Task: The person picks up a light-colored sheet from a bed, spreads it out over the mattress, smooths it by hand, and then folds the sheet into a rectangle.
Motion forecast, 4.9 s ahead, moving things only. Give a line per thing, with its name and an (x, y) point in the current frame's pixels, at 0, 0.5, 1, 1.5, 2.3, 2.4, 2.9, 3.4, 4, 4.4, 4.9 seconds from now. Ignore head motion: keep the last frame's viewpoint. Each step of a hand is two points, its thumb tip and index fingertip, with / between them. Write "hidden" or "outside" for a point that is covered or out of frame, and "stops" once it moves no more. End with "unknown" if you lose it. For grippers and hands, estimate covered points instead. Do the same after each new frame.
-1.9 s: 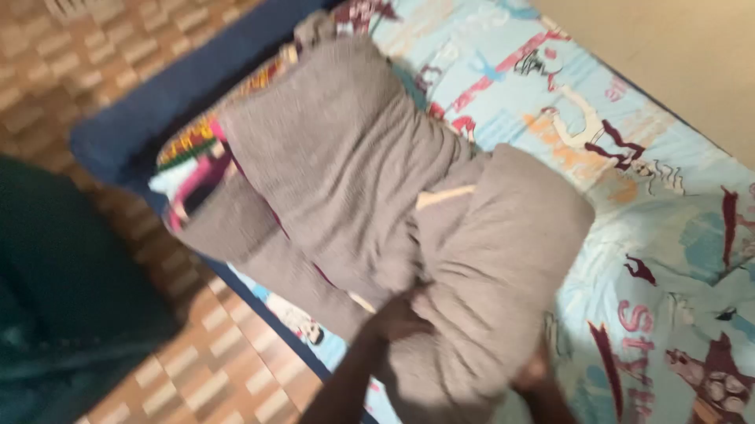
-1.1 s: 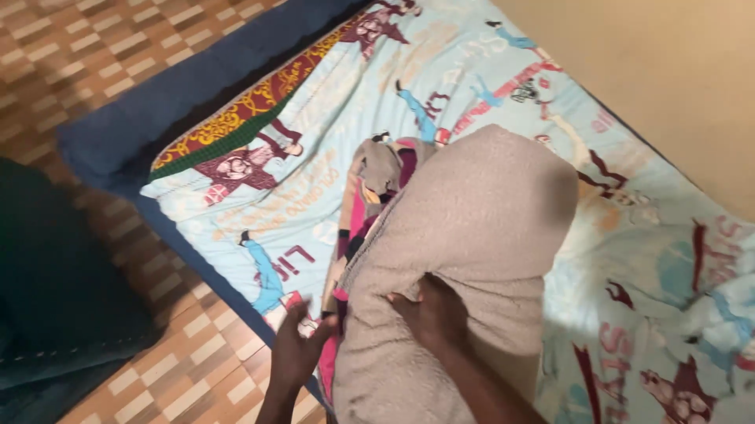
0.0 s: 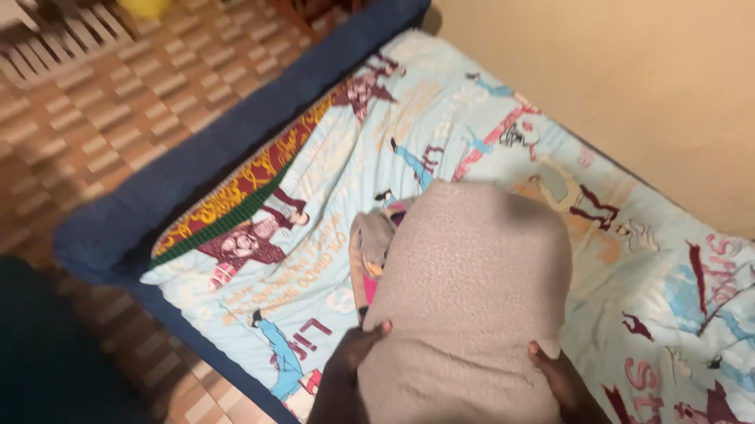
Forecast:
grey fleece blanket: (460, 312) (404, 321) (81, 288) outside outside outside outside outside outside outside outside
left hand: (387, 327)/(389, 328) outside/(323, 372) outside outside unknown
right hand: (532, 344)/(529, 328) (510, 363)/(493, 326) (239, 257)/(234, 233) (18, 99)/(28, 92) outside outside outside outside outside outside outside

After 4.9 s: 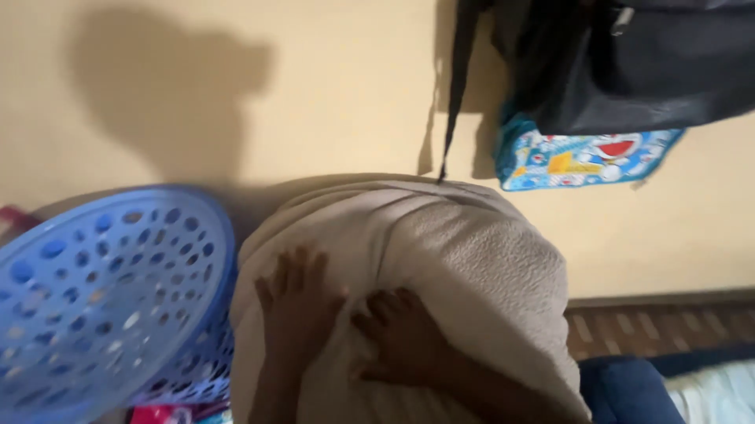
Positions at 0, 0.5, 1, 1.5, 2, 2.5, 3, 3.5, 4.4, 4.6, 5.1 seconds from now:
grey fleece blanket: (401, 306) (398, 290) (466, 304) hidden hidden hidden hidden hidden hidden hidden hidden
light blue printed sheet: (714, 398) (714, 398) (714, 398) (714, 398) (714, 398) (714, 398) (714, 398) (714, 398) outside outside outside
left hand: (345, 295)/(319, 254) (361, 292)/(347, 260) (426, 301)/(411, 266) outside outside outside outside (733, 383)/(698, 390) outside outside outside
right hand: (361, 379)/(359, 319) (439, 284)/(457, 251) outside/(592, 411) outside outside outside outside outside outside outside outside

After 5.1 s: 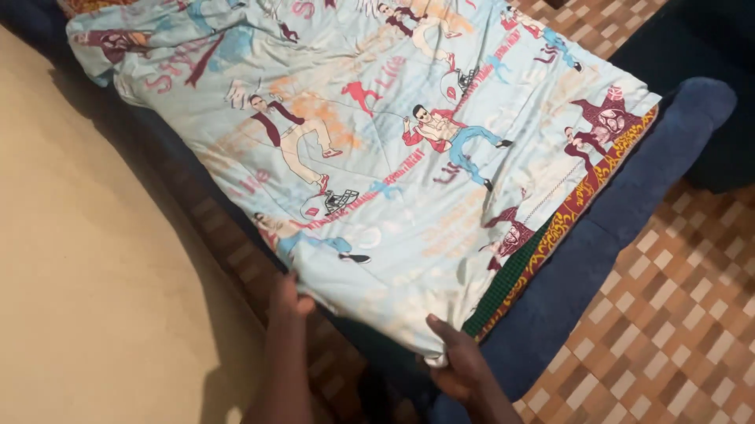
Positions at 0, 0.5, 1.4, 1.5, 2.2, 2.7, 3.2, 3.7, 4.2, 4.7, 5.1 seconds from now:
light blue printed sheet: (377, 135) (387, 115) (341, 77) (351, 77) (354, 70) (330, 57) (347, 45) (373, 49) (384, 48) (378, 63) (377, 47)
left hand: (293, 257)/(307, 248) (385, 235)/(388, 217) (233, 120)/(254, 119) (190, 107)/(210, 105) (250, 123)/(274, 121) (95, 38)/(111, 40) (213, 83)/(230, 89) outside (203, 49)/(214, 52) outside (279, 5)/(292, 7)
right hand: (430, 317)/(419, 313) (505, 302)/(480, 284) (369, 238)/(373, 232) (369, 237)/(378, 223) (268, 143)/(278, 126) (251, 109)/(247, 109) (201, 74)/(205, 67) (219, 76)/(215, 75) (207, 13)/(219, 12) (185, 16)/(204, 28) outside

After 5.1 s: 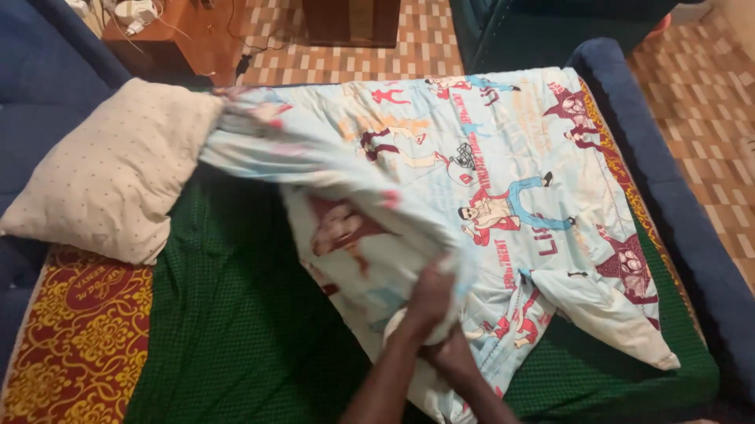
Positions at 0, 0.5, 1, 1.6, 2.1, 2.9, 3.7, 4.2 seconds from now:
light blue printed sheet: (442, 212) (449, 210) (563, 190) (569, 186) (571, 216) (526, 255) (587, 261) (529, 258)
left hand: (425, 272)/(427, 261) (366, 259)/(370, 253) (554, 178)/(558, 168) (670, 328)/(659, 325) (455, 281)/(447, 277) (557, 394)/(543, 377) (734, 393)/(703, 384) (640, 387)/(625, 379)
right hand: (410, 349)/(426, 305) (436, 405)/(434, 382) (566, 334)/(557, 323) (723, 275)/(695, 266) outside (672, 355)/(673, 322) (692, 359)/(682, 360) (625, 368)/(625, 372)

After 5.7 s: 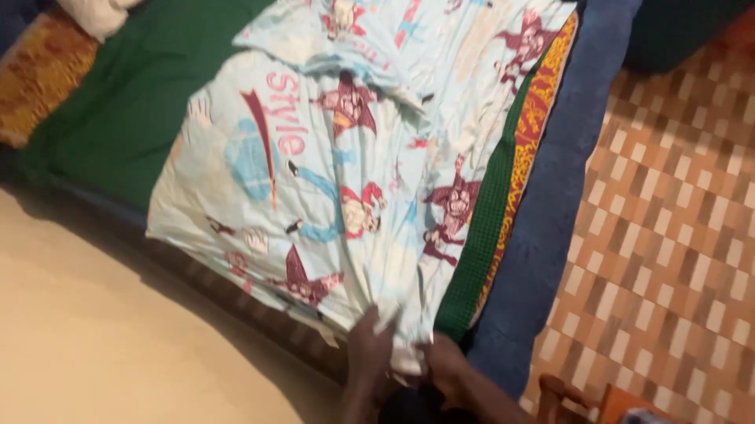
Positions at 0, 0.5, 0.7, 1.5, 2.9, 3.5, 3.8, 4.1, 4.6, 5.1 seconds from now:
light blue printed sheet: (354, 159) (343, 144) (344, 134) (364, 129) (351, 144) (351, 143) (351, 149) (353, 155) (378, 151) (389, 156)
left hand: (395, 315)/(388, 304) (398, 286)/(398, 287) (389, 281)/(390, 280) (400, 283)/(396, 277) (408, 286)/(397, 281) (391, 299)/(388, 295) (396, 305)/(395, 304) (415, 323)/(412, 319) (424, 338)/(426, 327) (454, 375)/(445, 371)
right hand: (417, 345)/(406, 341) (416, 286)/(410, 280) (406, 307)/(400, 294) (444, 287)/(435, 294) (409, 288)/(403, 288) (431, 317)/(422, 302) (443, 320)/(444, 332) (428, 310)/(423, 318) (427, 338)/(420, 335) (452, 347)/(438, 356)

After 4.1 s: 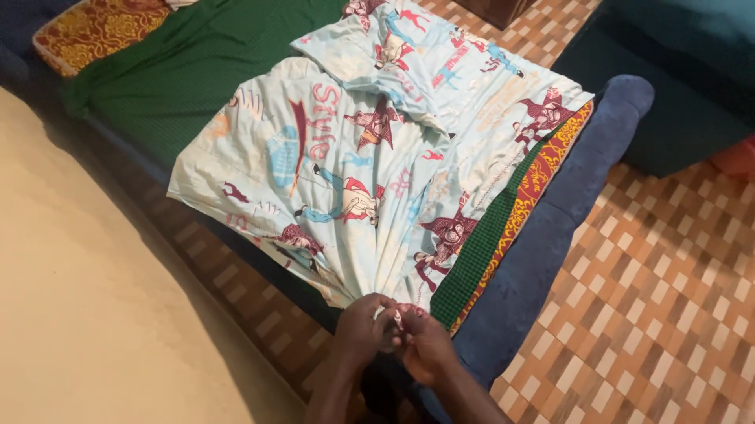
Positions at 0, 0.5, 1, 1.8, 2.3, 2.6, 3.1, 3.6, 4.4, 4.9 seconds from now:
light blue printed sheet: (377, 153) (399, 156) (408, 162) (428, 136) (439, 142) (434, 171) (424, 178) (446, 142) (441, 94) (452, 80)
left hand: (393, 309)/(391, 307) (397, 327)/(401, 317) (413, 376)/(406, 370) (410, 315)/(420, 317) (389, 390)/(375, 374) outside outside (487, 304)/(479, 306) (443, 154)/(433, 157) (493, 127)/(482, 132)
right hand: (407, 305)/(400, 312) (397, 334)/(391, 330) (419, 345)/(405, 351) (439, 320)/(440, 324) (438, 235)/(428, 228) (510, 297)/(496, 297) (519, 332)/(509, 324) (550, 229)/(544, 234) (533, 158)/(531, 164) (531, 128)/(526, 131)

